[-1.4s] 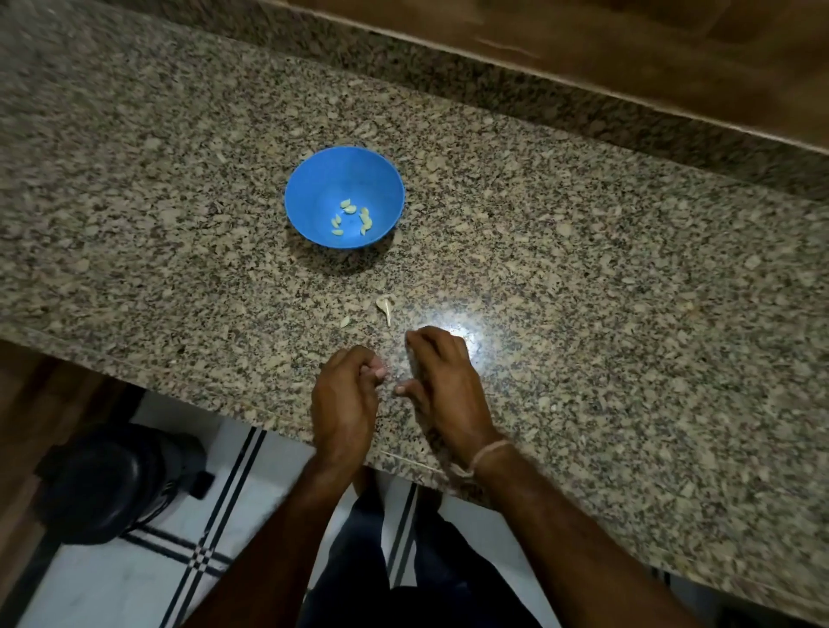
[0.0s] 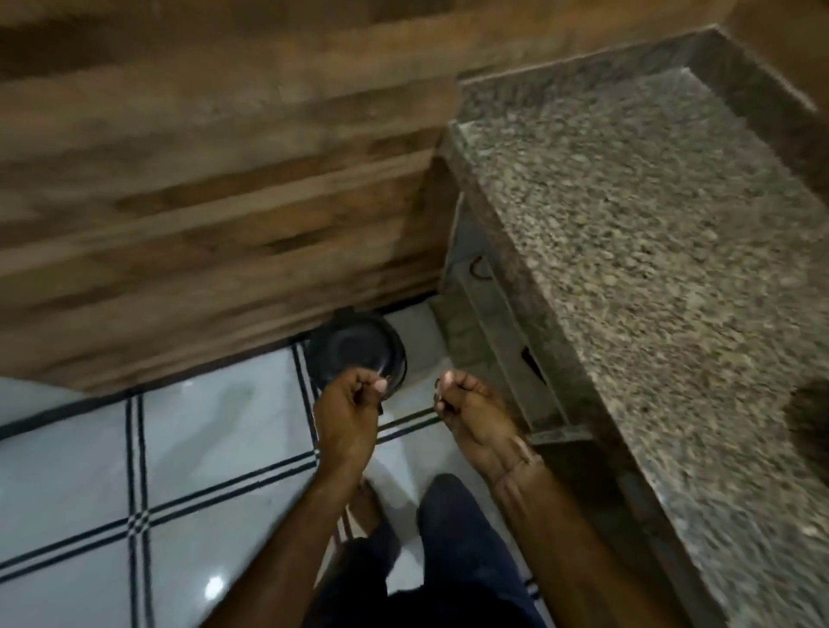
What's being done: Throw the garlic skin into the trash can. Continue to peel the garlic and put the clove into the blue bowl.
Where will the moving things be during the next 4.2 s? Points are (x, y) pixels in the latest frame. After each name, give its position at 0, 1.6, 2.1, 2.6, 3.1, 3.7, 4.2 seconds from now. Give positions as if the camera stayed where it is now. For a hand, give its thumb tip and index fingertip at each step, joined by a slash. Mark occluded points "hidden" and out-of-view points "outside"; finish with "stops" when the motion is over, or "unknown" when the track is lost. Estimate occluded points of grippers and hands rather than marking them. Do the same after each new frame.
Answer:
garlic clove: (826, 538) (826, 538) (826, 538) (826, 538) outside outside outside
left hand: (377, 384)/(383, 389) (354, 323)/(355, 329) (513, 366)/(509, 345) (819, 560)/(828, 532) (798, 530)/(819, 536) outside outside
right hand: (440, 385)/(443, 389) (371, 342)/(364, 345) (530, 378)/(525, 364) outside outside (828, 575)/outside outside

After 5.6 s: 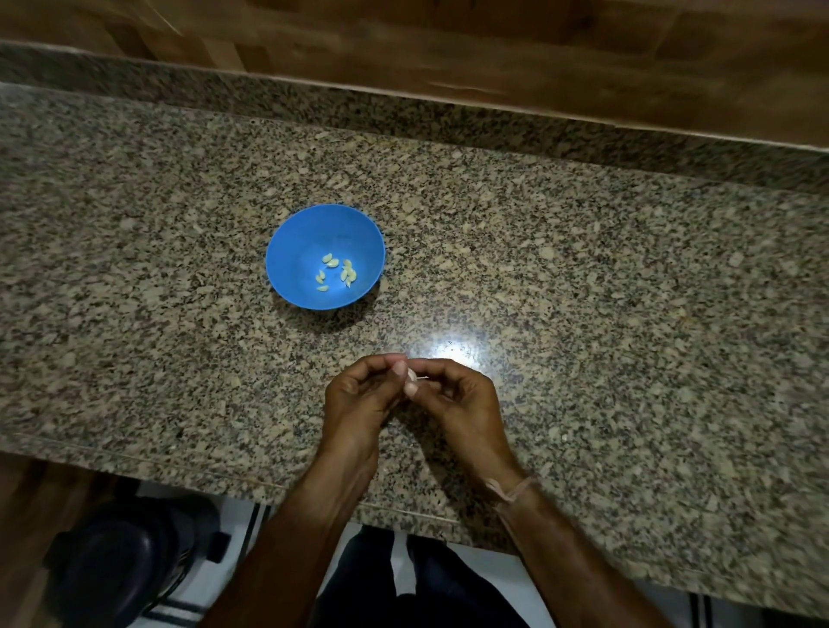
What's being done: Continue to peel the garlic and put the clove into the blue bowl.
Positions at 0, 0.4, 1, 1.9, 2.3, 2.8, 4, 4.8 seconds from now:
garlic bulb remnant with stem: (412, 375) (414, 375) (415, 382) (387, 363) (379, 369) stops
garlic clove: hidden hidden hidden hidden hidden hidden (412, 411) (421, 395)
left hand: (405, 366)/(404, 360) (412, 373)/(414, 366) (410, 385)/(411, 380) (400, 366)/(390, 352) (401, 409)/(379, 388) (397, 413)/(392, 394) (406, 400)/(405, 416) (408, 390)/(411, 413)
right hand: (409, 385)/(410, 365) (415, 380)/(418, 372) (418, 389)/(417, 388) (435, 390)/(432, 402) (438, 429)/(433, 421) (433, 400)/(430, 413) (416, 398)/(419, 428) (422, 381)/(427, 410)

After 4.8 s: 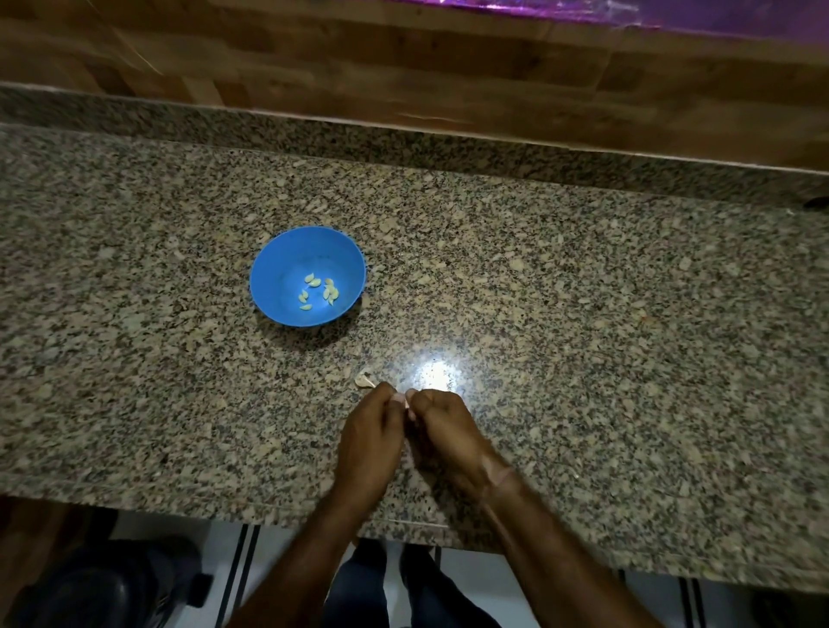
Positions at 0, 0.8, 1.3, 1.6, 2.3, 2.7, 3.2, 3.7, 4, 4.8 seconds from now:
garlic clove: (407, 403) (401, 403) (396, 406) (393, 401) (388, 401) (394, 403) (381, 405) (380, 409) (376, 410) (383, 405)
left hand: (394, 399)/(398, 420) (390, 399)/(394, 417) (383, 398)/(388, 414) (386, 396)/(395, 417) (379, 396)/(384, 401) (383, 406)/(387, 402) (371, 404)/(372, 407) (374, 415)/(374, 420) (372, 406)/(373, 409) (375, 404)/(379, 398)
right hand: (407, 390)/(413, 417) (401, 398)/(409, 419) (397, 398)/(400, 419) (399, 390)/(407, 418) (395, 399)/(393, 407) (396, 401)/(395, 421) (385, 403)/(381, 424) (398, 397)/(399, 415) (398, 404)/(386, 395) (395, 400)/(390, 416)

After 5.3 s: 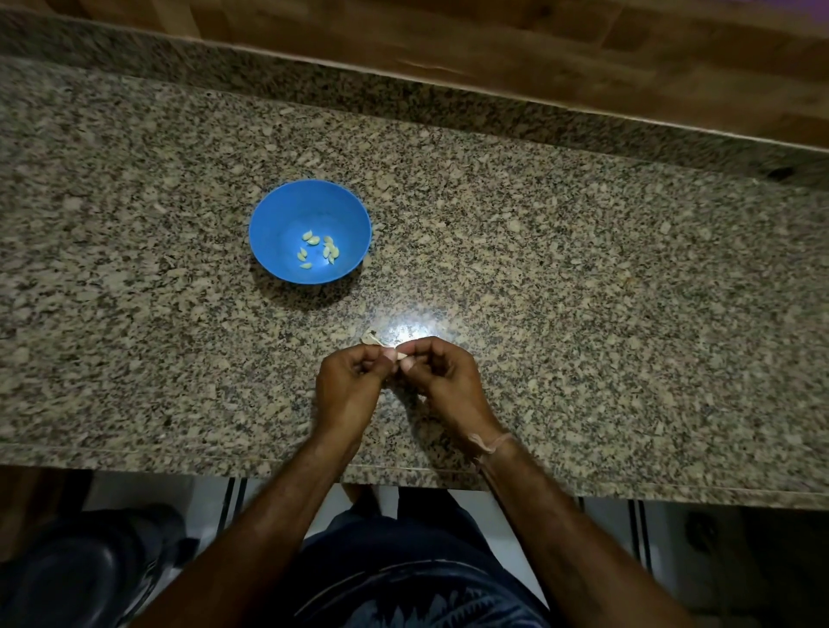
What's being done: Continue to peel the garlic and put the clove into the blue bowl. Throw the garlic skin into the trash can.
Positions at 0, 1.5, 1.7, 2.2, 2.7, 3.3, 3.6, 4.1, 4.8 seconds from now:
garlic clove: (399, 355) (394, 354) (391, 354) (326, 350) stops
garlic skin scraps: hidden hidden hidden (412, 353) (427, 356) (382, 360) (365, 386) (370, 395) (296, 455)
left hand: (392, 350)/(398, 357) (384, 342)/(390, 355) (386, 346)/(390, 345) (341, 365)/(326, 350) (424, 372)/(414, 344) (378, 368)/(385, 369) (360, 387)/(365, 389) (369, 393)/(371, 396) (284, 458)/(285, 463)
right hand: (406, 362)/(401, 354) (401, 352)/(399, 350) (402, 349)/(401, 357) (441, 359)/(434, 333) (453, 367)/(446, 351) (446, 371)/(433, 358) (429, 375)/(405, 357) (402, 386)/(400, 389) (304, 457)/(305, 460)

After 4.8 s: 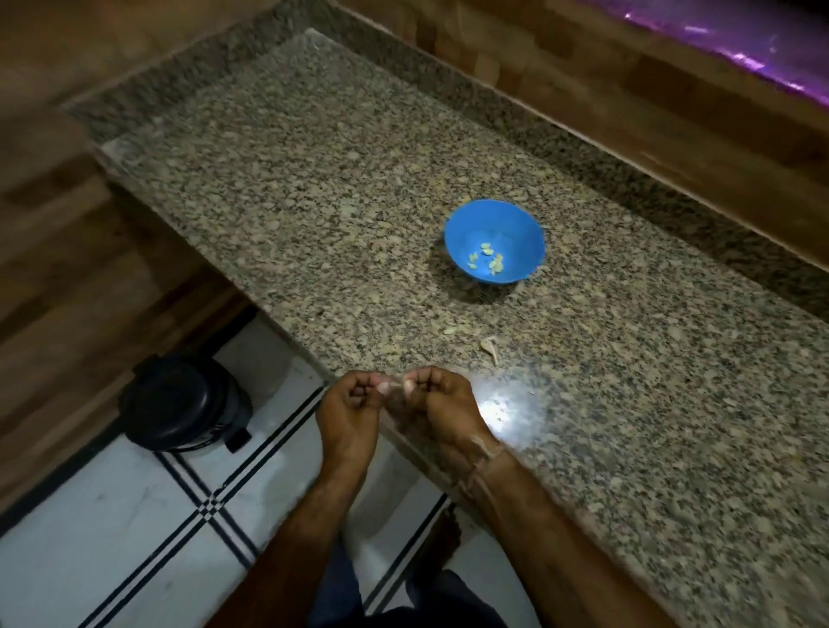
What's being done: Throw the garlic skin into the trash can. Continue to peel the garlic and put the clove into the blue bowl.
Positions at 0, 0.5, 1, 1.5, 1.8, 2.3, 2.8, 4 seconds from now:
garlic skin scraps: (392, 386) (78, 436) outside hidden hidden hidden hidden hidden
left hand: (383, 382)/(383, 385) (73, 441)/(65, 442) outside (123, 411)/(128, 412) (156, 411)/(154, 407) (118, 384)/(136, 388) (68, 389)/(74, 371) (451, 338)/(456, 325)
right hand: (398, 390)/(400, 390) (127, 411)/(113, 410) (38, 401)/(23, 404) (156, 406)/(148, 403) (183, 400)/(184, 399) (161, 393)/(163, 398) (87, 365)/(86, 361) (475, 372)/(521, 337)

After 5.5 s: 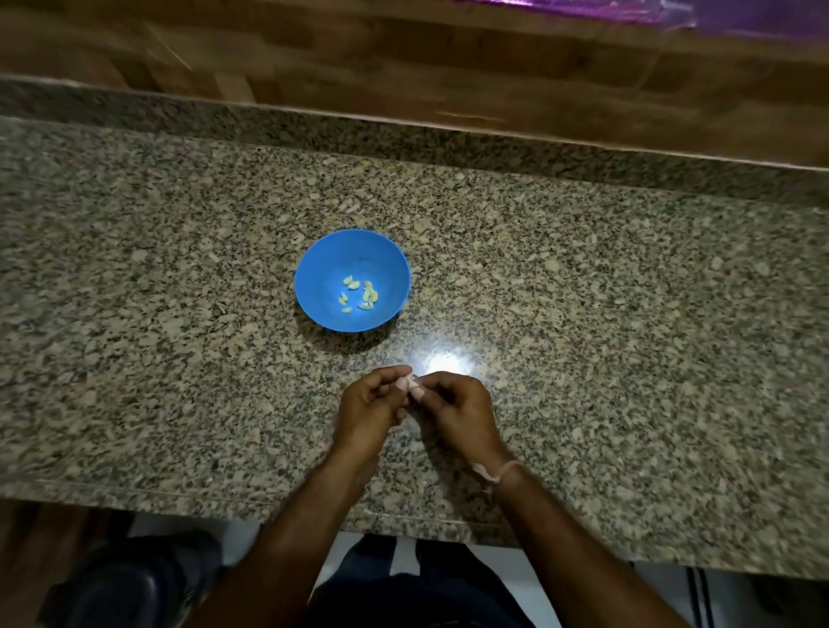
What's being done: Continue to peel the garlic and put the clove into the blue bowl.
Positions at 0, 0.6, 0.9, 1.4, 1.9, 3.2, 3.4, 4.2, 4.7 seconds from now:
garlic bulb remnant with stem: (411, 382) (443, 381) (448, 380) (446, 382) (446, 390) (397, 392) stops
garlic clove: hidden hidden hidden hidden hidden (443, 424) (448, 429) (433, 439) (440, 422)
left hand: (403, 383)/(409, 372) (440, 379)/(452, 375) (443, 377)/(449, 365) (440, 380)/(441, 369) (436, 385)/(440, 386) (437, 420)/(441, 418) (444, 427)/(445, 428) (423, 425)/(427, 433) (433, 417)/(438, 427)
right hand: (415, 389)/(411, 389) (449, 382)/(444, 375) (457, 378)/(451, 371) (451, 387)/(450, 376) (449, 393)/(451, 393) (449, 426)/(453, 430) (453, 431)/(451, 442) (436, 438)/(436, 449) (443, 419)/(444, 430)

